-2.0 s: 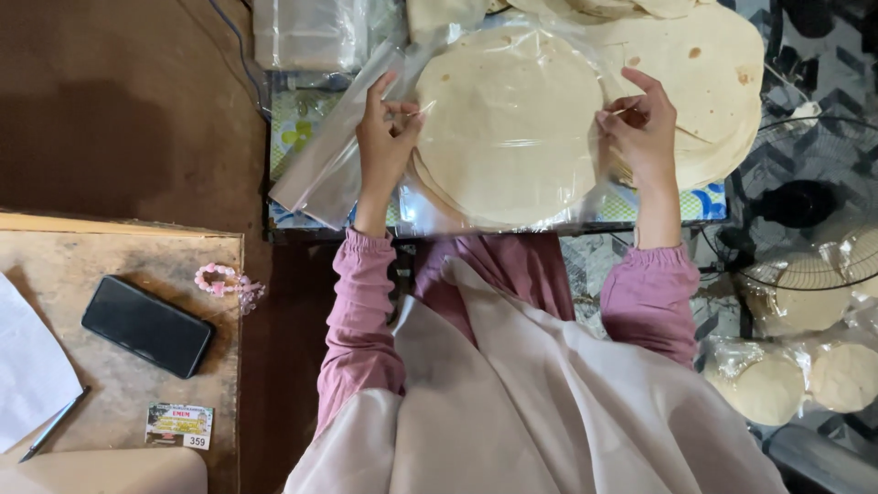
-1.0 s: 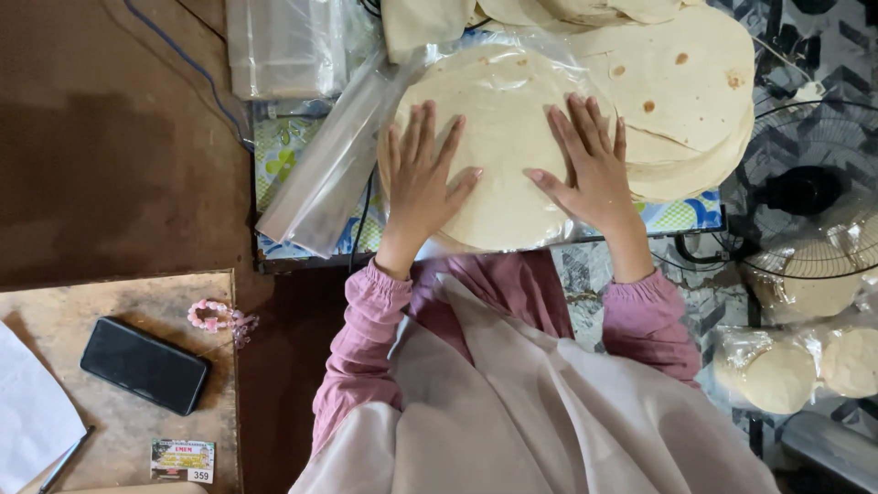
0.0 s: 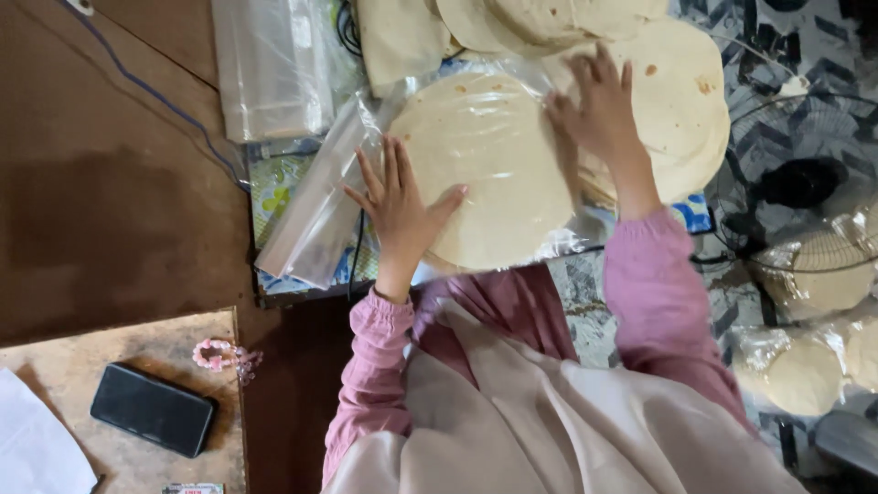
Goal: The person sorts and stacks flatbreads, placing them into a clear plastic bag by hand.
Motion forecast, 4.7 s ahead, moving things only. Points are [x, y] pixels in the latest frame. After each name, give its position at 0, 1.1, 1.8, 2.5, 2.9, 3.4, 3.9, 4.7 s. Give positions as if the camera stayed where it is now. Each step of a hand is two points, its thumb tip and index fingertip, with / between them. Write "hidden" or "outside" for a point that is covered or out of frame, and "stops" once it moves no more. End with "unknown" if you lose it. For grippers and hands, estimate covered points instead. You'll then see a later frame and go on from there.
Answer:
flatbread with large brown spots: hidden outside [722, 35] [663, 233] [596, 318] [533, 318] [525, 322] [411, 363]
left hand: [464, 192]/[393, 139] [462, 189]/[394, 134] [457, 193]/[393, 142] [556, 324]/[514, 209] [536, 307]/[564, 302] [424, 318]/[472, 290] [409, 368]/[458, 316] [298, 368]/[340, 333]
right hand: [552, 97]/[564, 57] outside outside [773, 208]/[747, 180] [691, 357]/[664, 296] [732, 286]/[719, 282] [685, 294]/[679, 279] [811, 231]/[828, 190]

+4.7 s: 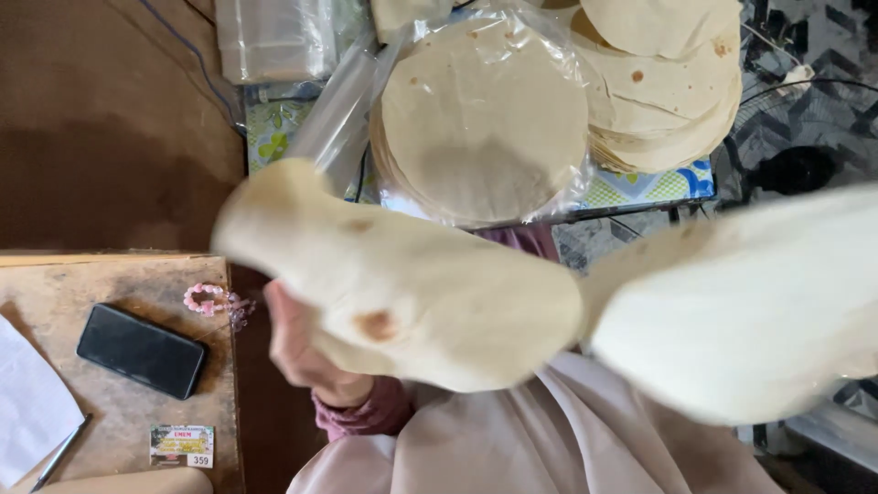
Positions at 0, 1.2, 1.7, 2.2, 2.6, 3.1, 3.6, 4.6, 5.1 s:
flatbread with large brown spots: [405, 288] [475, 188] [493, 108] stops
flatbread with small brown speckles: [734, 309] [670, 75] stops
bundle of clear plastic sheets: [333, 121] [333, 121] [333, 121] [319, 141] [311, 132] [312, 117] [327, 135] stops
left hand: [294, 269]/[338, 229] [341, 136]/[397, 109] [405, 76]/[407, 44] [351, 137]/[328, 110] [351, 153]/[315, 136] [346, 137]/[299, 112] [507, 314]/[513, 247] outside outside
right hand: [803, 187]/[824, 146] [623, 134]/[563, 183] [572, 64]/[558, 57] [537, 97]/[550, 43] [521, 105]/[527, 64] [609, 81]/[616, 52] [663, 64]/[692, 30] [673, 68]/[697, 35] [675, 70]/[699, 35]

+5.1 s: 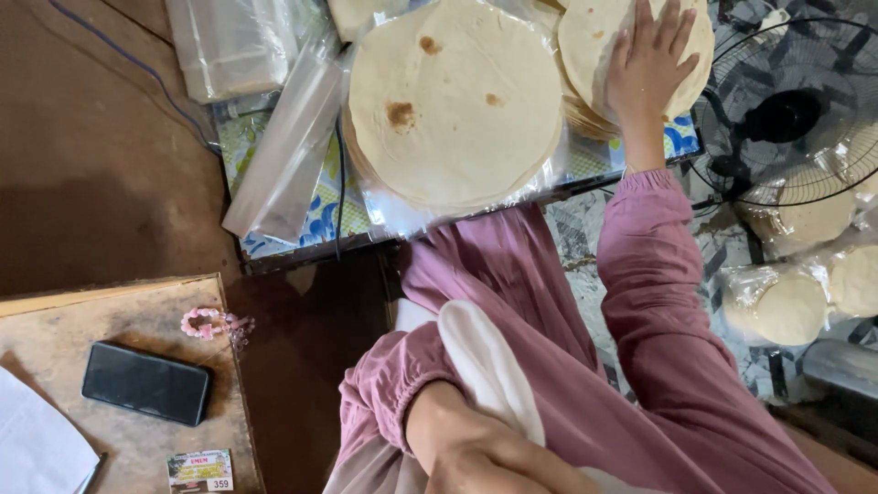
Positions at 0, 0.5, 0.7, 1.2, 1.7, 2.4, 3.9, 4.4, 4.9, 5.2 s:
bundle of clear plastic sheets: [285, 151] [285, 151] [285, 151] [265, 149] [277, 146] [365, 140] [305, 225] [246, 176] [264, 219] [264, 219]
clear plastic sheet: hidden hidden hidden hidden hidden hidden [395, 189] [444, 107] [434, 97] [434, 99]
right hand: [626, 35]/outside [614, 32]/outside [611, 36]/outside [604, 39]/[625, 4] [614, 41]/[635, 0] [380, 197]/[393, 196] [419, 179]/[423, 186] [521, 62]/[512, 69] [510, 65]/[511, 46] [519, 66]/[498, 53]

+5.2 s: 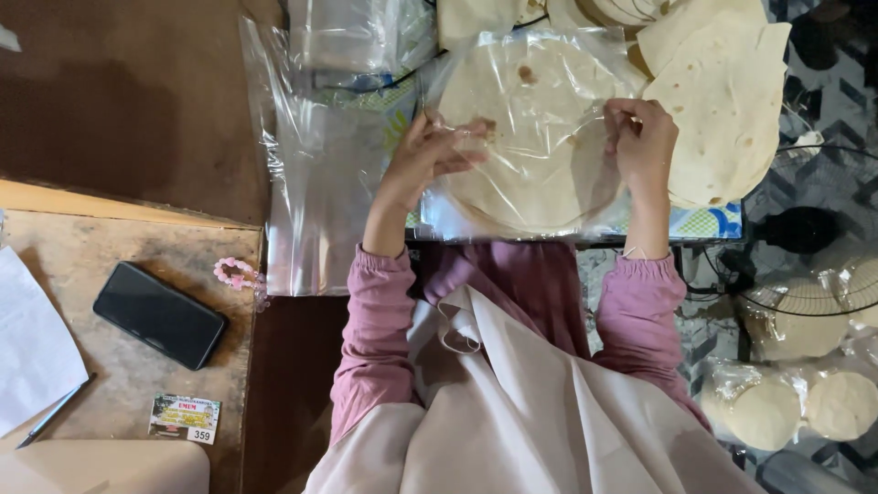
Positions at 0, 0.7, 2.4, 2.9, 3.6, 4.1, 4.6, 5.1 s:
flatbread with small brown speckles: [716, 121] [716, 121] [743, 128] [788, 133] [646, 271] [554, 132] [549, 116] [537, 126]
left hand: [453, 125]/[446, 126] [427, 102]/[410, 36] unknown
right hand: [629, 123]/[614, 104] [630, 131]/[616, 102] [694, 118]/[699, 96] [825, 122]/[814, 117] [799, 245]/[809, 199] [599, 139]/[643, 95] [639, 118]/[653, 83] [594, 136]/[600, 105]

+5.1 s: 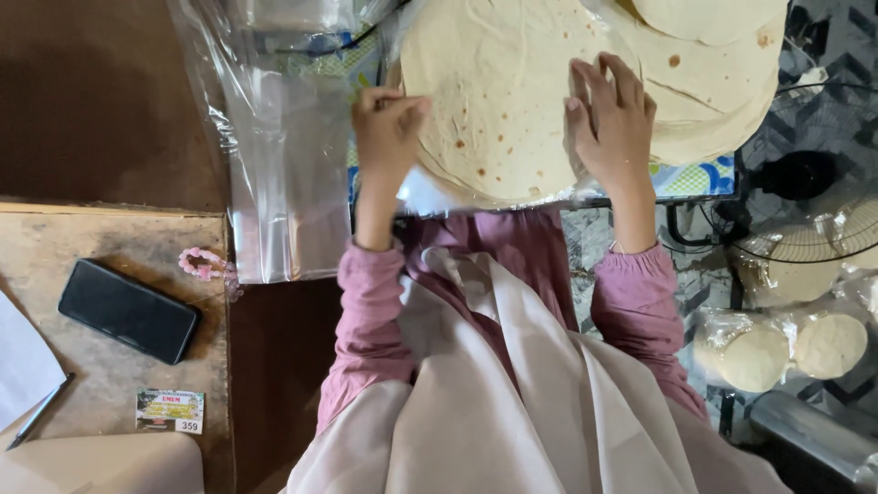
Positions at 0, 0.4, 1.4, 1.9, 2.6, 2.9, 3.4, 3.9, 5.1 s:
plain pale flatbread: [707, 14] [707, 14] [707, 14] [707, 14] [707, 14] [707, 14] [707, 14] [707, 14] outside
bundle of clear plastic sheets: [288, 176] [292, 163] [309, 170] [292, 167] [314, 171] stops
clear plastic sheet: hidden hidden [355, 140] [505, 103] [514, 92] [519, 96] [515, 103] [518, 105] [541, 91]
left hand: [422, 118]/[417, 97] [342, 162]/[339, 151] [351, 168]/[313, 137] [323, 146]/[287, 114] [423, 107]/[390, 74] [422, 125]/[407, 140] [432, 180]/[432, 187] [430, 198]/[431, 207] [507, 90]/[454, 35]
right hand: [575, 103]/[580, 70] [572, 106]/[576, 73] [390, 104]/[386, 111] [615, 66]/[628, 55] [609, 108]/[659, 43] [613, 112]/[647, 66] [619, 156]/[636, 112] [617, 172]/[622, 139] outside

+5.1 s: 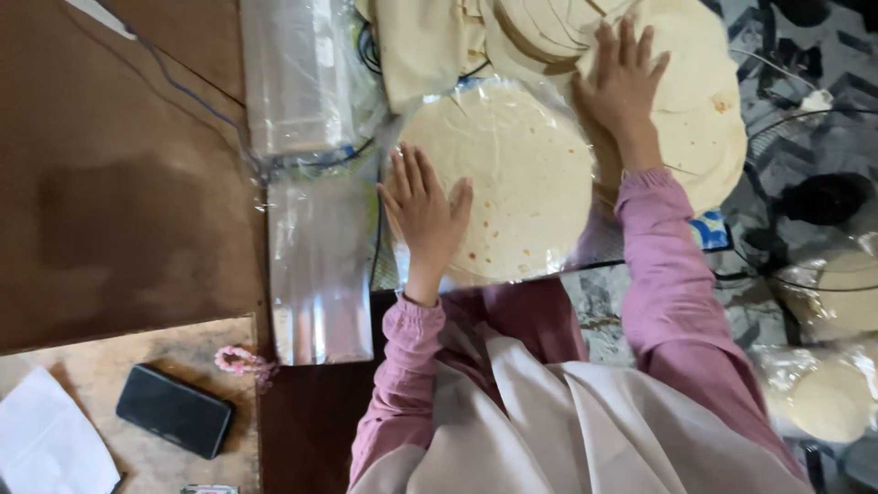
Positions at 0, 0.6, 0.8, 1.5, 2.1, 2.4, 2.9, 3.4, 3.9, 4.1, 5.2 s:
plain pale flatbread: [658, 55] [680, 135] [539, 156] [483, 179] [480, 185] stops
left hand: [466, 185]/[413, 151] [466, 184]/[416, 153] [457, 184]/[414, 152] [441, 185]/[393, 155] [412, 196]/[375, 170] [404, 209]/[380, 177] [408, 238]/[391, 238] [402, 245]/[398, 237] [409, 240]/[397, 238] [406, 239]/[402, 234] [330, 294]/[318, 281]
right hand: [567, 88]/[605, 29] [667, 4]/outside [597, 32]/[594, 34] [539, 131]/[539, 114] [567, 143]/[573, 122] [554, 154]/[561, 120] [494, 183]/[510, 142] [504, 178]/[524, 141] [525, 170]/[540, 136] [524, 169]/[543, 135] [597, 221]/[595, 197]

